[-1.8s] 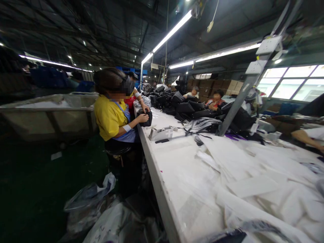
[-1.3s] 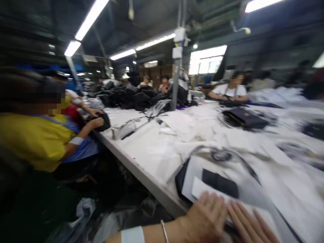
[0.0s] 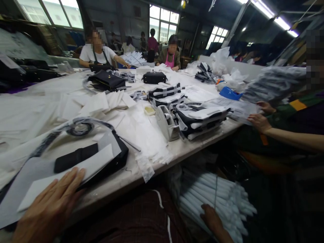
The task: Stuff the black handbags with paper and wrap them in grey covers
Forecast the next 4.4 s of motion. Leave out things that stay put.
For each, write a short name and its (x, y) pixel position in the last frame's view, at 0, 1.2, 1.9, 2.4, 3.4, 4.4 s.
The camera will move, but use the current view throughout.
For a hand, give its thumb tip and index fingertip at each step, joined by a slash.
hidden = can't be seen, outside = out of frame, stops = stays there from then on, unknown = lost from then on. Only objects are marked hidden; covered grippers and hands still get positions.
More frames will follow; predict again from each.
black handbag with grey and white padding: hidden (89, 162) (92, 161) (85, 165) (85, 159) (55, 163)
white foam tube: (213, 213) hidden (88, 188) hidden hidden (27, 166)

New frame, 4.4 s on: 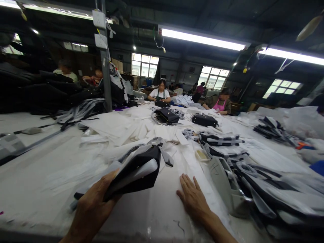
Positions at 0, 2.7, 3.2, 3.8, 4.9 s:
black handbag with grey and white padding: (129, 172) (149, 179) (149, 182) stops
white foam tube: (137, 174) (147, 202) (144, 205) (144, 204) (139, 206)
translucent wrapping strip: (186, 170) (182, 185) (169, 163) (165, 156) (167, 160)
left hand: (119, 186)/(119, 171) (146, 194)/(156, 185) (153, 201)/(158, 191) (156, 202)/(159, 191) (166, 212)/(162, 195)
right hand: (178, 189)/(179, 178) (184, 236)/(178, 227) (166, 161)/(165, 161) (171, 162)/(167, 163) (169, 162)/(168, 157)

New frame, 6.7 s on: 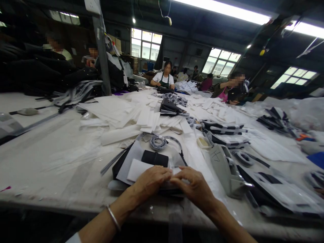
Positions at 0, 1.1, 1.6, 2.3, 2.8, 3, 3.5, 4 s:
translucent wrapping strip: (175, 171) (175, 179) (177, 206) (180, 213) (174, 177) (172, 169) (174, 172) (176, 171)
right hand: (172, 176)/(170, 178) (174, 189)/(173, 183) (187, 233)/(176, 222) (181, 216)/(171, 215) (178, 180)/(172, 186) (174, 176)/(173, 182) (171, 174)/(172, 175) (170, 168)/(173, 168)

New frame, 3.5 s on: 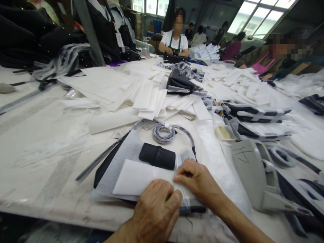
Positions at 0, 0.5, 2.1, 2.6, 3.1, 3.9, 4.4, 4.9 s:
white foam tube: (134, 200) (133, 201) (131, 208) (133, 197) (133, 198) (135, 194) (136, 193) (129, 200)
translucent wrapping strip: (181, 179) (184, 179) (188, 185) (179, 182) (184, 184) (185, 183) (182, 176) hidden
left hand: (175, 201)/(181, 199) (182, 212)/(188, 200) (182, 213)/(189, 206) (181, 209)/(186, 203) (183, 209)/(186, 200) (183, 209)/(182, 202) (184, 210)/(181, 203) (172, 218)/(176, 202)
right hand: (177, 178)/(179, 182) (176, 169)/(181, 171) unknown

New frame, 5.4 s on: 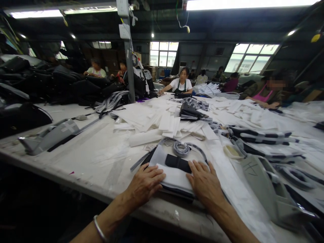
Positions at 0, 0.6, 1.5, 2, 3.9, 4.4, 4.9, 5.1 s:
black handbag with grey and white padding: (175, 173) (177, 173) (179, 175) (181, 174) hidden hidden (172, 162) (172, 159)
translucent wrapping strip: hidden (202, 179) (204, 179) (205, 180) hidden hidden (189, 162) (189, 156)
translucent wrapping strip: hidden hidden hidden hidden (229, 164) (231, 190) (221, 188) (177, 206)
left hand: (161, 184)/(167, 177) (155, 190)/(164, 175) (157, 191)/(167, 183) (161, 187)/(168, 178) unknown
right hand: (188, 172)/(187, 163) (171, 190)/(169, 174) (178, 191)/(169, 180) (169, 194)/(169, 177) (228, 152)/(226, 150) (231, 180)/(229, 177) (218, 174)/(215, 175) (174, 203)/(172, 202)

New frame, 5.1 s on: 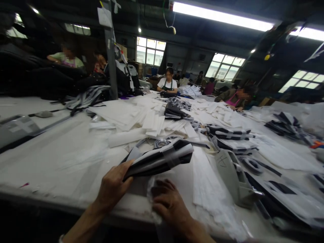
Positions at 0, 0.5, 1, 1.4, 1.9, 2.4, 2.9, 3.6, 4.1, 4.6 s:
black handbag with grey and white padding: (154, 159) (156, 155) (150, 144) (150, 144) (152, 172) (152, 174) (155, 173) (159, 174) (159, 172) (155, 172)
white foam tube: (161, 161) (162, 156) (153, 144) (154, 144) hidden hidden hidden hidden hidden hidden
translucent wrapping strip: (171, 155) (170, 151) (159, 139) (160, 139) (175, 168) (176, 171) (176, 174) (180, 173) (180, 168) (174, 162)
translucent wrapping strip: (158, 206) (156, 206) (154, 182) (155, 178) (153, 163) (151, 151) (149, 152) (146, 186) (148, 181) (150, 177)
left hand: (128, 173)/(134, 161) (127, 172)/(132, 159) (126, 164)/(125, 152) (127, 165)/(126, 154) (133, 189)/(143, 179) (134, 195)/(144, 185) (137, 193)/(147, 181) (140, 189)/(146, 179) stops
right hand: (155, 203)/(153, 203) (154, 178)/(154, 167) (152, 165)/(154, 161) (144, 179)/(141, 166) (165, 180)/(160, 177) (157, 156)/(153, 153) (150, 151)/(151, 149) (142, 172)/(147, 174) (147, 186)/(149, 186) (150, 158)/(149, 157)

